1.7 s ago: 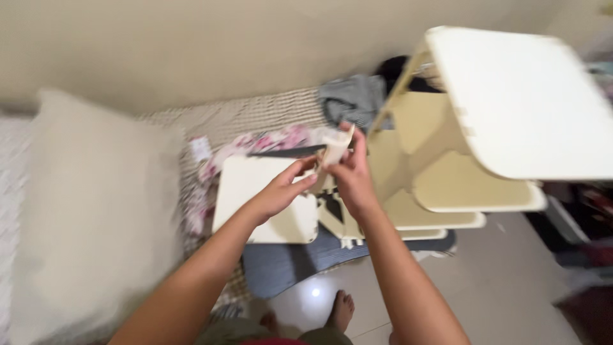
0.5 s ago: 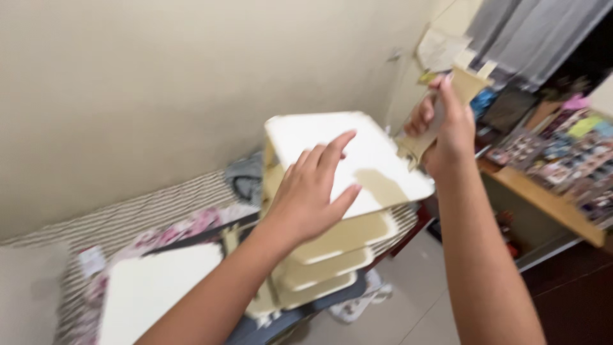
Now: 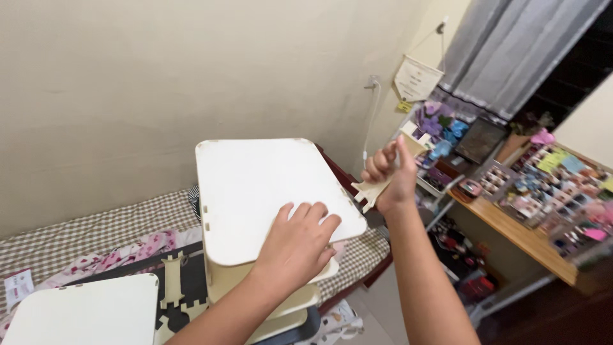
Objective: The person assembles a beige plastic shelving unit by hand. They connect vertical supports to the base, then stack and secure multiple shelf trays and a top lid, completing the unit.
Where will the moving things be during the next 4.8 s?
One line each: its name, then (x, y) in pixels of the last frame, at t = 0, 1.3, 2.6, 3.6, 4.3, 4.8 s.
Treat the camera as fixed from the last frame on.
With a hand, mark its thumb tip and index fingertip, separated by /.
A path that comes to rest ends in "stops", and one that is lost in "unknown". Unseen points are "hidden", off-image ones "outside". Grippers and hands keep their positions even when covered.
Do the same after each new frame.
beige curved corner support: (391, 171) (341, 112) (323, 111) (314, 111) stops
left hand: (333, 253)/(332, 228) (352, 237)/(340, 214) (232, 174)/(236, 179) (230, 175)/(234, 181) stops
right hand: (405, 135)/(393, 159) (351, 82)/(331, 104) (326, 79)/(312, 106) (312, 80)/(306, 111) (311, 81)/(305, 111) (317, 83)/(305, 112)

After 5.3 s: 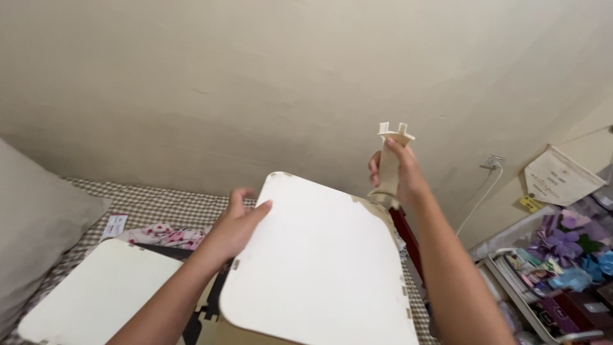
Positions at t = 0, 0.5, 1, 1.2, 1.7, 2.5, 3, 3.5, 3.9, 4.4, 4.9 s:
beige curved corner support: (390, 168) (333, 155) (312, 162) (309, 165) (302, 162) (291, 162) (293, 172) (292, 141) stops
beige curved corner support: (204, 291) (204, 291) (204, 291) (204, 291) (204, 291) (204, 291) (204, 291) (204, 291) (208, 284) (175, 225) (416, 167)
left hand: (271, 202)/(251, 189) (280, 176)/(291, 169) (285, 186)/(297, 179) (297, 188)/(299, 182) (292, 189)/(293, 182) (281, 184)/(297, 194) (266, 204)/(277, 207) (212, 344)/(203, 326) (221, 316)/(212, 300) (207, 261)/(194, 259) (350, 239)/(354, 208)
right hand: (385, 139)/(377, 152) (320, 160)/(317, 167) (308, 171)/(314, 184) (306, 171)/(312, 182) (285, 139)/(318, 107) (288, 149)/(303, 147) (293, 152)/(310, 142) unknown

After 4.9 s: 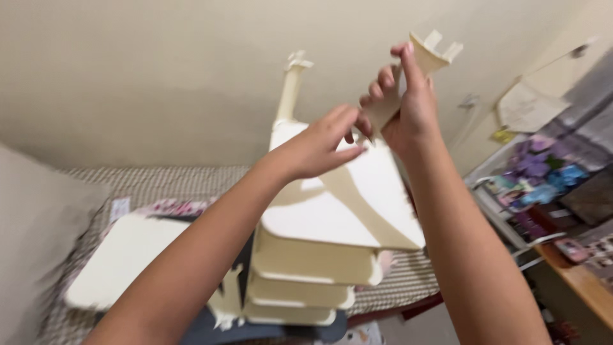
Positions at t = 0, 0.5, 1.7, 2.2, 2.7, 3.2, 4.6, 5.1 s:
beige curved corner support: (404, 88) (418, 108) (393, 106) (391, 114) (393, 121) (383, 112) stops
beige flat three-pronged support: (232, 290) (232, 290) (232, 290) (232, 290) (232, 290) (232, 290) (219, 189) (420, 163)
left hand: (362, 152)/(361, 130) (333, 152)/(335, 142) (327, 153)/(328, 141) (326, 154)/(327, 141) (304, 145)/(305, 134) (190, 243)/(192, 237) (182, 216)/(200, 215) (290, 192)/(296, 167)
right hand: (410, 48)/(396, 56) (417, 77)/(404, 95) (389, 85)/(383, 105) (389, 93)/(383, 114) (390, 99)/(384, 106) (304, 185)/(324, 153) (215, 186)/(231, 162) (426, 127)/(399, 129)

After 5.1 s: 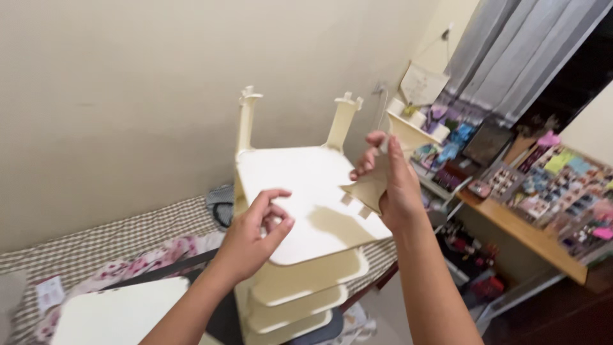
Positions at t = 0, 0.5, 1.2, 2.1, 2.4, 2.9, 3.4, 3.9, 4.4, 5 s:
beige flat three-pronged support: (391, 165) (407, 168) (400, 170) (392, 173) (388, 172) (392, 171) (362, 199) stops
beige flat three-pronged support: outside outside outside outside outside outside outside outside (201, 297) (290, 192)
left hand: (291, 221)/(288, 196) (299, 216)/(293, 197) (298, 217)/(290, 194) (296, 218)/(294, 203) (296, 218)/(294, 204) (301, 217)/(300, 202) (213, 292)/(211, 278) outside (176, 326)/(174, 307) (269, 258)/(261, 224)
right hand: (392, 137)/(369, 142) (410, 142)/(393, 161) (402, 146)/(390, 163) (390, 141)/(391, 165) (389, 141)/(388, 165) (389, 155)/(393, 160) outside/(217, 331) outside (181, 319)/(185, 302) (292, 154)/(284, 177)

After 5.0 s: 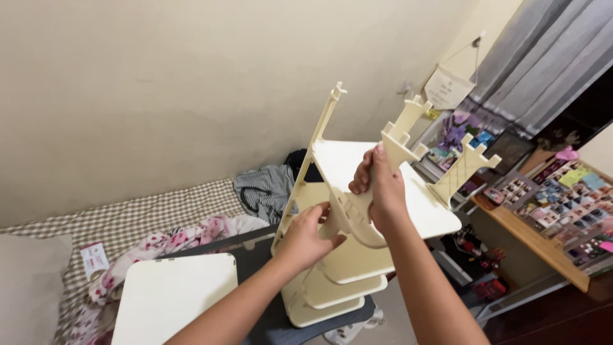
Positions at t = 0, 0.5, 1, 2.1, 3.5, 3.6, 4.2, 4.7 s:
beige flat three-pronged support: (378, 177) (375, 178) (360, 181) stops
white square shelf tray: (177, 300) (177, 300) (177, 300) (169, 320) (363, 75) (414, 96) (484, 104) (513, 103)
left hand: (343, 235)/(331, 206) (343, 234)/(330, 211) (341, 233)/(331, 213) (149, 338)/(123, 324) (264, 20)/(263, 35) (312, 35)/(305, 48) (340, 51)/(360, 69) (306, 63)/(313, 69)
right hand: (381, 144)/(369, 164) (371, 147)/(361, 167) (357, 141)/(358, 164) (237, 330)/(241, 304) (423, 120)/(422, 112) (452, 124)/(453, 122) (425, 142)/(411, 124) (423, 148)/(409, 124)

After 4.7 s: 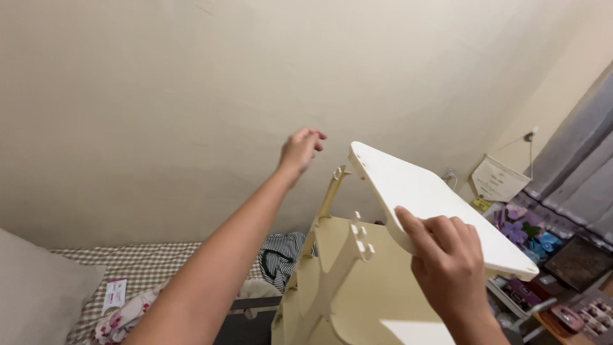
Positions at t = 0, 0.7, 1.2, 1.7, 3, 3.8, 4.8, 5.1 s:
white square shelf tray: (436, 206) (393, 210) (387, 211) (387, 205) outside outside (375, 186) (377, 200)
left hand: (317, 136)/(326, 142) (347, 149)/(355, 178) (343, 153)/(354, 177) (330, 154)/(333, 158) outside/(549, 279) outside/(571, 328) (325, 252)/(319, 192) (330, 266)/(323, 207)
right hand: (419, 236)/(400, 208) (399, 251)/(375, 218) (390, 258)/(373, 227) (461, 299)/(485, 260) outside outside (454, 198)/(450, 196) (453, 214)/(456, 208)

